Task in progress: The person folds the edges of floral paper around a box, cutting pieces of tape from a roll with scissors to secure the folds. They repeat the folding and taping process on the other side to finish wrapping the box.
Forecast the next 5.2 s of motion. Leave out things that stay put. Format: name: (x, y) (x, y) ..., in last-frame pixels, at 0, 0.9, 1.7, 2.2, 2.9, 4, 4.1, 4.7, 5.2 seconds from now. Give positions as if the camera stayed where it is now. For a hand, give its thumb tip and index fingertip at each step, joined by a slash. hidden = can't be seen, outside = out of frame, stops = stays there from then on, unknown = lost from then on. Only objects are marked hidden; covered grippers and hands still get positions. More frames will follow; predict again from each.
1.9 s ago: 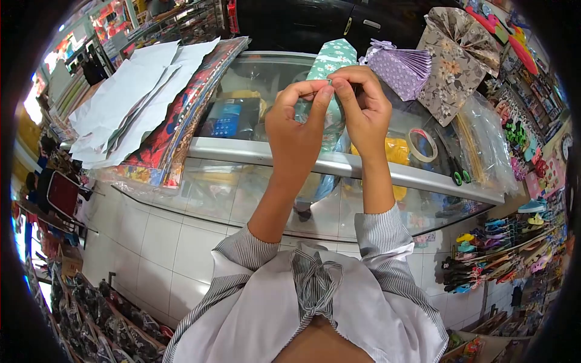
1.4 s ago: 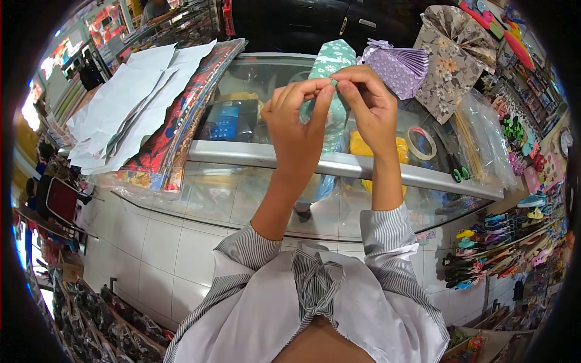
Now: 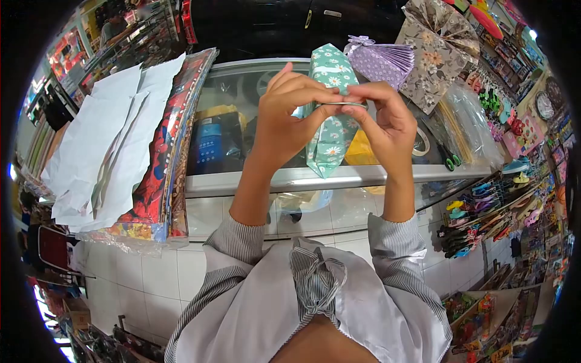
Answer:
box wrapped in green floral paper: (331, 104) (358, 111) (348, 114) (343, 108) (339, 113) (346, 119) stops
roll of clear tape: (419, 142) (419, 142) (419, 142) (419, 142) (419, 142) (444, 183) (446, 195) (444, 216) (448, 209)
left hand: (337, 110)/(338, 100) (335, 168)/(310, 94) (316, 118)/(303, 120) (320, 117)/(302, 109) (318, 140)/(308, 118) (423, 224)/(421, 208) (433, 229)/(431, 211) (448, 240)/(448, 224) (449, 231)/(452, 225)
right hand: (348, 107)/(349, 95) (399, 131)/(407, 122) (378, 137)/(393, 141) (366, 135)/(382, 125) (361, 148)/(375, 134) (453, 202)/(455, 200) (452, 217)/(455, 213) (446, 241)/(452, 236) (449, 232)/(454, 230)

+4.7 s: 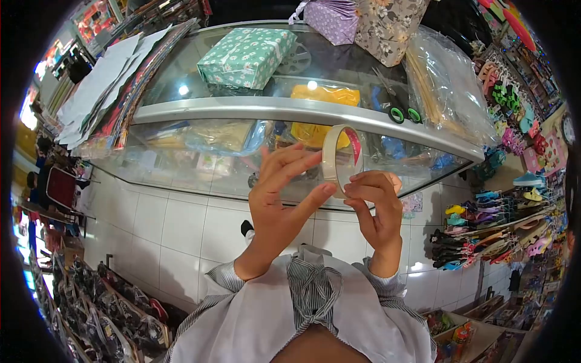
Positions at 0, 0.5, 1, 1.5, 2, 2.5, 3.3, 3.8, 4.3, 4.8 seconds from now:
roll of clear tape: (342, 161) (359, 155) (360, 160) (330, 178) (353, 123) (351, 89) stops
scissors with green and black handles: (396, 103) (396, 103) (396, 103) (396, 103) (396, 103) (396, 103) (394, 100) (408, 102) (342, 141) (342, 137)
left hand: (329, 190)/(319, 158) (341, 180)/(336, 167) (348, 189)/(346, 181) (245, 160)/(253, 157) (188, 159)/(195, 153) (219, 166)/(225, 156) (267, 203)/(235, 180) (276, 198)/(237, 172) (268, 195)/(223, 165) (253, 185)/(210, 158)
right hand: (346, 201)/(347, 192) (360, 193)/(360, 187) (362, 186)/(369, 176) (343, 194)/(343, 186) (361, 150)/(364, 139) (354, 109)/(342, 94) (399, 117)/(403, 103) (406, 124)/(413, 106) (372, 169)/(326, 161) (363, 158)/(331, 156)

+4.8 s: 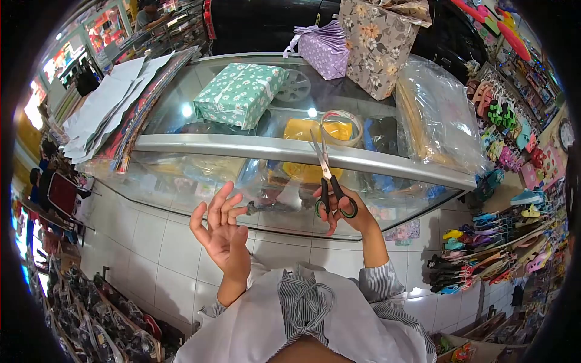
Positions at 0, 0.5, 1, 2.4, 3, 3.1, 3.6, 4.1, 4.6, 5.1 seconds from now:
scissors with green and black handles: (327, 176) (327, 174) (328, 171) (387, 146) stops
strip of clear tape: hidden hidden hidden (231, 210) (235, 202) (223, 194) (200, 137) (207, 150) (202, 181) (207, 187)
left hand: (238, 224)/(200, 199) (234, 221)/(198, 194) (240, 227)/(197, 196) (204, 253)/(163, 220) (178, 234)/(166, 223) (164, 212)/(161, 208) (168, 106)/(175, 106) (187, 98)/(195, 102) (195, 100)/(197, 103) (205, 99)/(206, 101)
right hand: (344, 199)/(317, 194) (338, 199)/(318, 196) (348, 196)/(312, 188) (300, 188)/(272, 192) (301, 180)/(292, 178) (297, 173)/(288, 169) (221, 164)/(221, 156) (224, 158)/(220, 156) (206, 182)/(208, 179) (210, 188)/(213, 183)

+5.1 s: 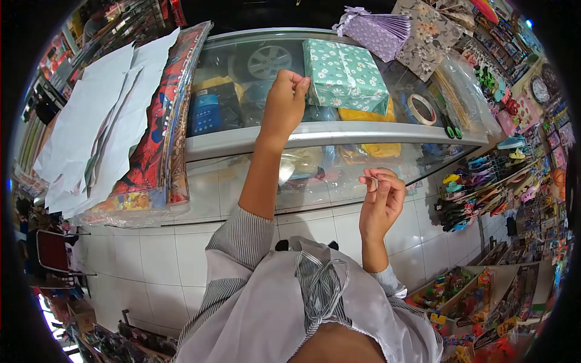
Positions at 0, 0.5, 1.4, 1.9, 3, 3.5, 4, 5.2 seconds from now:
box wrapped in green floral paper: (346, 75) (346, 75) (346, 76) (345, 77) (357, 81) (351, 75) (351, 74) (350, 79)
strip of clear tape: (373, 182) (372, 184) hidden hidden hidden hidden hidden (401, 103)
left hand: (307, 79)/(298, 81) (296, 81)/(299, 67) (303, 90)/(329, 80) (308, 85)/(331, 76) (369, 95)/(368, 72) (354, 96)/(394, 90) (354, 95)/(388, 100) (357, 89)/(388, 97)
right hand: (385, 183)/(379, 177) (383, 183)/(377, 178) (352, 193)/(359, 188) (374, 186)/(377, 180) (414, 141)/(415, 138) (417, 132)/(416, 129) (423, 116)/(416, 119) (415, 105)/(412, 106)

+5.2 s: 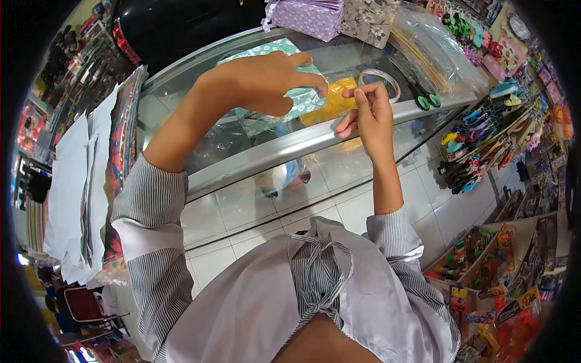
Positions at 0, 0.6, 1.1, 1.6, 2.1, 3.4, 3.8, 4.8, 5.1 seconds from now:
box wrapped in green floral paper: (272, 85) (270, 86) (270, 87) (271, 87) (269, 84) (259, 78) (263, 77) (266, 80) (273, 80)
left hand: (275, 98)/(319, 92) (277, 98)/(318, 90) (277, 98)/(317, 90) (277, 95)/(328, 80) (288, 99)/(318, 81) (303, 91)/(301, 66) (301, 89)/(296, 70) (170, 110)/(175, 106) (246, 106)/(220, 89)
right hand: (359, 89)/(357, 92) (354, 86)/(354, 89) (355, 84)/(355, 88) (351, 82)/(350, 86) (326, 76)/(327, 78) (305, 86)/(304, 85) (313, 79)/(308, 76) (305, 98)/(305, 68) (305, 101)/(311, 53)

